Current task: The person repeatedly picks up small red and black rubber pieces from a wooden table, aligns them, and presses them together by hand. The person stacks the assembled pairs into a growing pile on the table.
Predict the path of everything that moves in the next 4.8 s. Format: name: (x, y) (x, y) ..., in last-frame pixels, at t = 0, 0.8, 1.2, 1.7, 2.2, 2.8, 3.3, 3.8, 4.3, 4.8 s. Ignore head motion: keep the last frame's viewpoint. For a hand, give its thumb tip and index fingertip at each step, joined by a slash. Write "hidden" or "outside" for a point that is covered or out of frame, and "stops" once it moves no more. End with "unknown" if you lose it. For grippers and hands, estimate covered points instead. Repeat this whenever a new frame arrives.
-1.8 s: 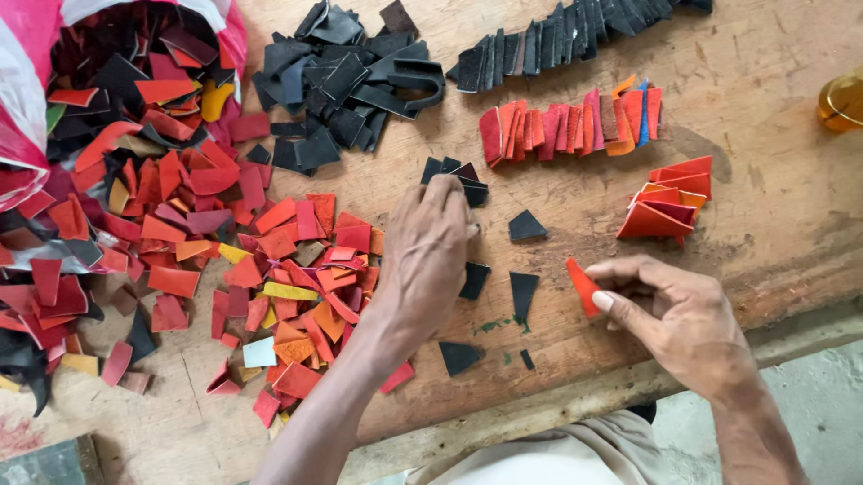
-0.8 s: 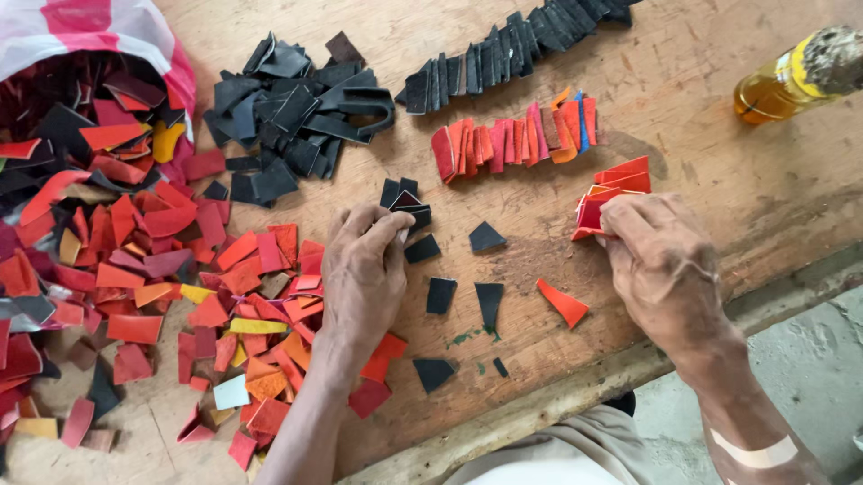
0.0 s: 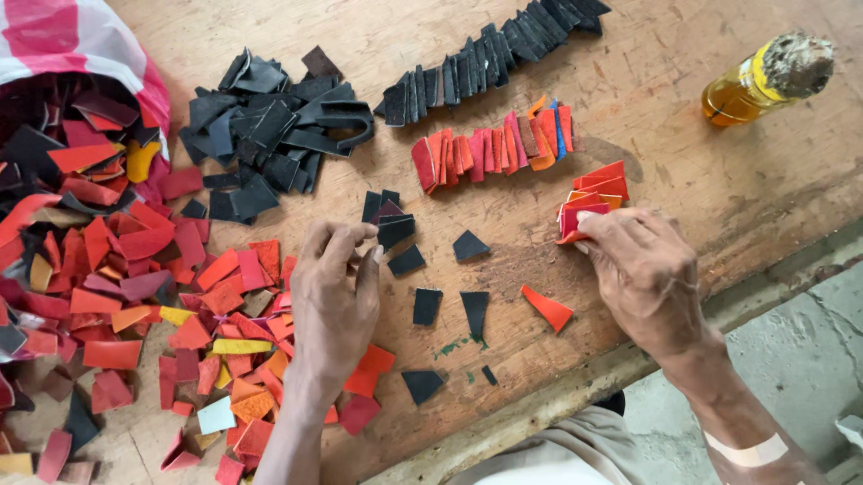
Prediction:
small stack of black rubber pieces: (388, 217) (388, 217) (388, 217) (390, 217) (389, 217) (369, 255) (371, 258) (375, 259) (390, 274) (401, 278)
small black rectangular rubber piece: (406, 261) (406, 261) (406, 267) (397, 234) hidden hidden hidden hidden hidden hidden
black five-sided rubber piece: (469, 247) (469, 247) (469, 247) (469, 247) (469, 247) (464, 249) (468, 295) hidden hidden hidden
long tapered black rubber piece: (475, 311) (475, 311) (475, 311) (475, 311) (475, 311) (475, 311) (470, 318) (436, 315) hidden hidden
black trapezoid rubber piece: (426, 306) (426, 306) (426, 306) (426, 306) (426, 306) (426, 306) (426, 306) (422, 305) (411, 280) hidden
left hand: (375, 250)/(373, 232) (366, 254)/(356, 236) (405, 275)/(390, 262) (396, 246)/(364, 211) (411, 236)/(380, 193) (391, 266)/(366, 241) (390, 269)/(368, 240) (384, 271)/(364, 235) (396, 291)/(388, 246) (406, 297)/(394, 253)
right hand: (585, 242)/(585, 226) (611, 273)/(611, 256) (609, 260)/(616, 240) (625, 268)/(629, 234) (621, 266)/(623, 239) (474, 245)/(476, 241) (513, 316)/(476, 314) (463, 302)/(434, 297) (421, 284)/(425, 236) (443, 322)/(424, 316)

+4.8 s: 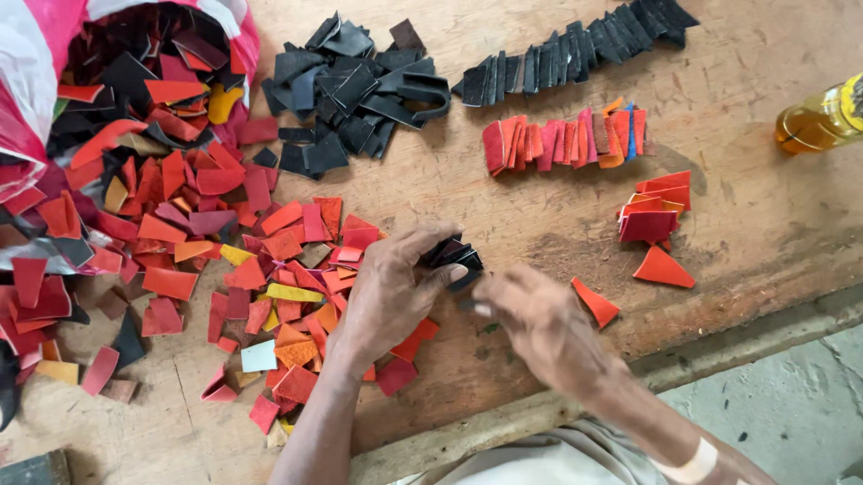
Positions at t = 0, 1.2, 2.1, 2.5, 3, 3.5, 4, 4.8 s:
small stack of black rubber pieces: (453, 257) (459, 225) (462, 236) (462, 236) (462, 236) (461, 206) (463, 193) (463, 193)
broad black wedge rubber piece: hidden (476, 252) (466, 214) stops
long row of black rubber pieces: (572, 54) (572, 54) (572, 54) (567, 57) (562, 60) (566, 55) (570, 53) (612, 152)
U-shaped black rubber piece: (422, 94) (422, 94) (422, 94) (422, 94) (381, 14) hidden hidden hidden
left hand: (460, 275)/(454, 230) (470, 238)/(434, 158) (433, 75)/outside (497, 86)/(504, 31) (390, 32)/outside (479, 232)/(482, 196) (476, 93)/(470, 55) (495, 159)/(503, 140)
right hand: (489, 305)/(473, 295) (491, 273)/(495, 234) outside outside/(649, 8) outside (620, 4)/outside outside (569, 192)/(672, 110)

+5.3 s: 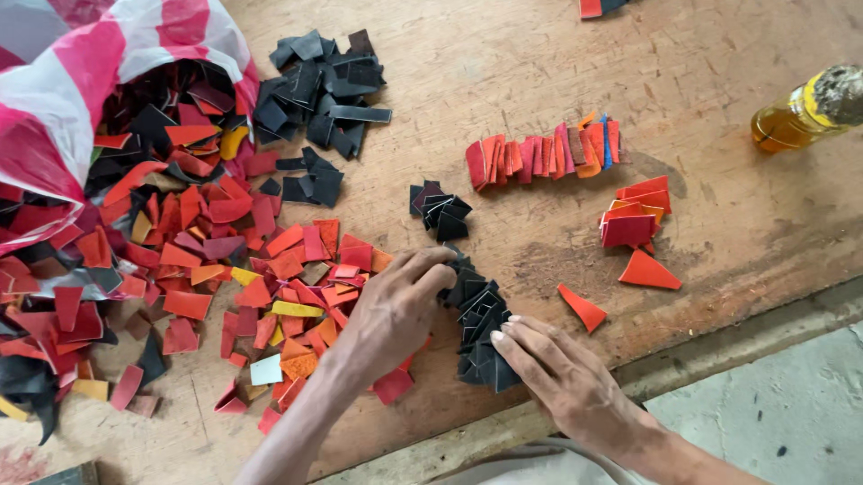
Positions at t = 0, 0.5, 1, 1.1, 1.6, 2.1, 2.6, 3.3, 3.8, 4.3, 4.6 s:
narrow red rubber piece: (584, 309) (584, 309) (584, 309) (584, 309) (584, 309) (585, 314) (581, 293) (583, 286) (583, 278) stops
long row of black rubber pieces: (479, 319) (479, 313) (473, 308) (438, 262) stops
pointed black rubber piece: hidden hidden (550, 354) (566, 336) (564, 374) (537, 358) (549, 291) (551, 284) (562, 277) (556, 280) (555, 280)
left hand: (428, 296)/(450, 279) (498, 389)/(486, 358) (485, 388)/(496, 361) (484, 392)/(497, 362) (549, 398)/(546, 360) (539, 366)/(532, 336) (555, 297)/(545, 271) (554, 279)/(550, 255) (554, 269)/(551, 248) (555, 262)/(556, 243) (556, 262)/(556, 245)
right hand: (533, 377)/(501, 335) (529, 393)/(537, 334) (547, 359)/(545, 339) (564, 355)/(555, 326) (580, 377)/(572, 329) (591, 336)/(593, 302) (593, 315)/(585, 281) (584, 283)/(584, 268) (583, 266)/(582, 269) (579, 260)/(578, 262) (576, 258)/(578, 260)

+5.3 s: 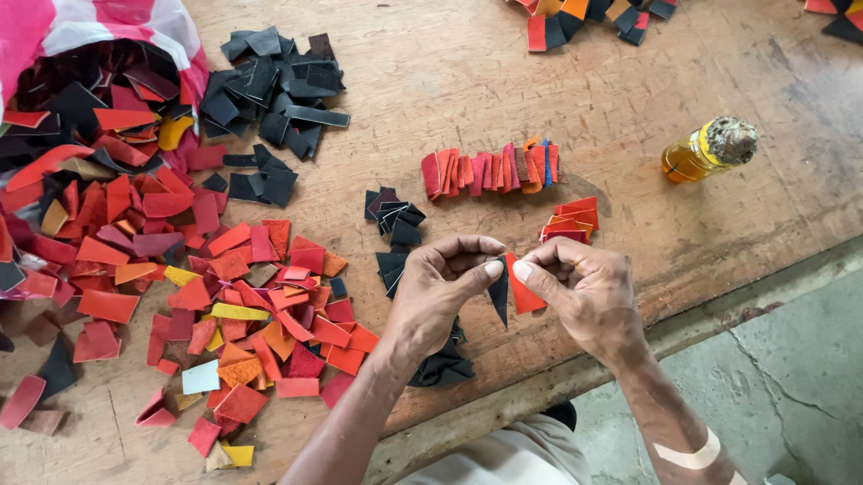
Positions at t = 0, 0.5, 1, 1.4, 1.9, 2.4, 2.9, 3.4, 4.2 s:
narrow red rubber piece: (522, 284) (514, 279) (512, 271) (511, 273) (514, 263) (513, 258) (514, 257) (514, 259) (519, 263)
pointed black rubber piece: (498, 288) (492, 277) (491, 271) (492, 272) (492, 261) stops
left hand: (499, 270)/(499, 251) (490, 267)/(486, 237) (492, 266)/(491, 244) (493, 268)/(493, 249) (493, 276)/(492, 242) (493, 275)/(493, 242) (494, 277)/(493, 234) (497, 279)/(495, 235) (501, 293)/(496, 236)
right hand: (522, 269)/(522, 271) (522, 280)/(516, 264) (517, 272)/(514, 258) (515, 272)/(516, 262) (523, 281)/(515, 266) (522, 272)/(514, 256) (519, 270)/(517, 257) (516, 275)/(513, 260) (518, 292)/(516, 267)

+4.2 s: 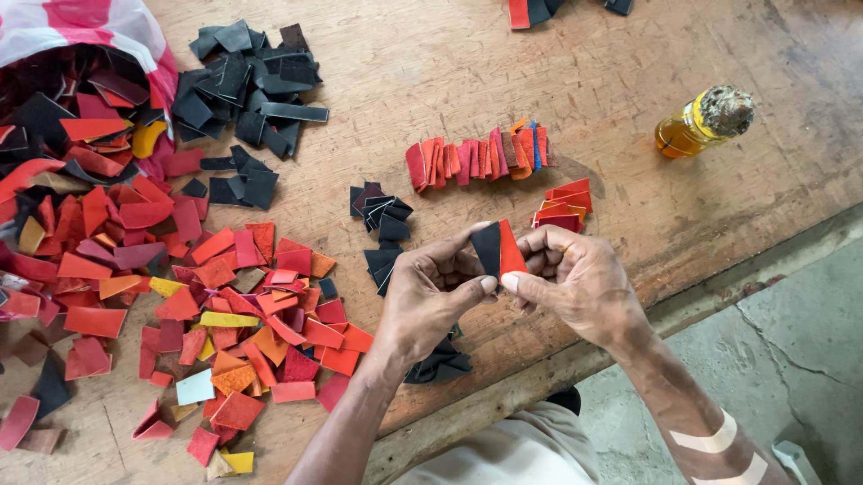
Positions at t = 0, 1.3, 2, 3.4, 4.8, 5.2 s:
narrow red rubber piece: (511, 251) (513, 277) (502, 277) (483, 266) hidden hidden
pointed black rubber piece: (487, 249) (493, 275) (488, 287) (467, 269) hidden hidden
left hand: (494, 284)/(486, 225) (494, 278)/(502, 270) (486, 263)/(497, 262) (464, 246)/(461, 241) (455, 350)/(435, 272) (418, 347)/(433, 320)
right hand: (511, 281)/(508, 255) (517, 281)/(510, 289) (501, 278)/(495, 278) (487, 284)/(480, 262) (584, 284)/(587, 256) (476, 365)/(473, 340)

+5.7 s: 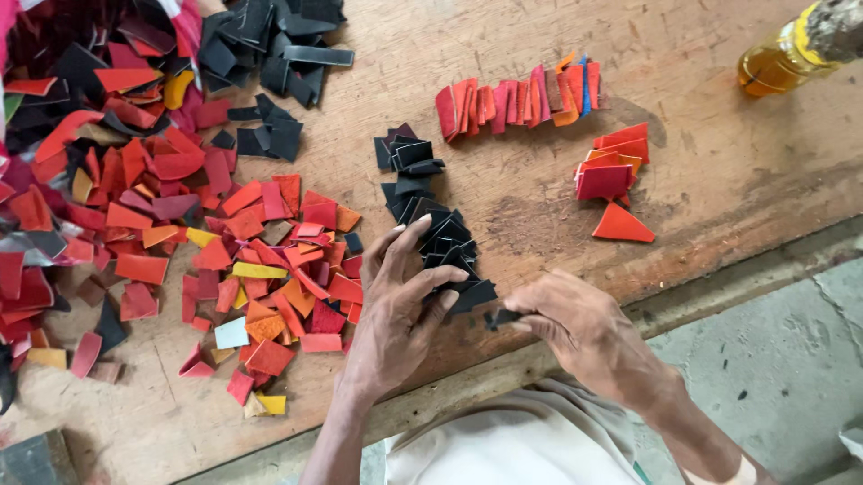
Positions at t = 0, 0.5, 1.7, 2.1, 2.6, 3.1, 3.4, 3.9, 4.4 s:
wide red triangular rubber piece: (622, 225) (622, 225) (622, 225) (622, 225) (622, 225) (622, 225) (621, 226) (588, 264) (575, 258)
small black rubber strip: (502, 318) hidden (509, 264) (509, 264) (509, 264) (509, 264) (509, 264) hidden hidden
black triangular rubber piece: (475, 294) (475, 300) (542, 254) (542, 254) (542, 254) (542, 254) (542, 254) (542, 254) hidden
black triangular rubber piece: hidden hidden hidden (525, 305) (525, 339) (529, 328) (535, 326) (547, 282) (537, 271)
left hand: (450, 298)/(459, 276) (448, 295)/(461, 275) (437, 302)/(464, 278) (426, 309)/(453, 285) (524, 351)/(518, 303) (523, 341)/(528, 313) (534, 340)/(535, 316) (548, 301)/(551, 276) (542, 281)/(544, 261)
right hand: (515, 327)/(506, 304) (501, 318)/(491, 304) (481, 320)/(477, 310) (547, 315)/(540, 297) (549, 331)/(540, 301) (649, 238)/(664, 207) (635, 243)/(647, 220) (594, 281)/(588, 250) (580, 282)/(581, 243)

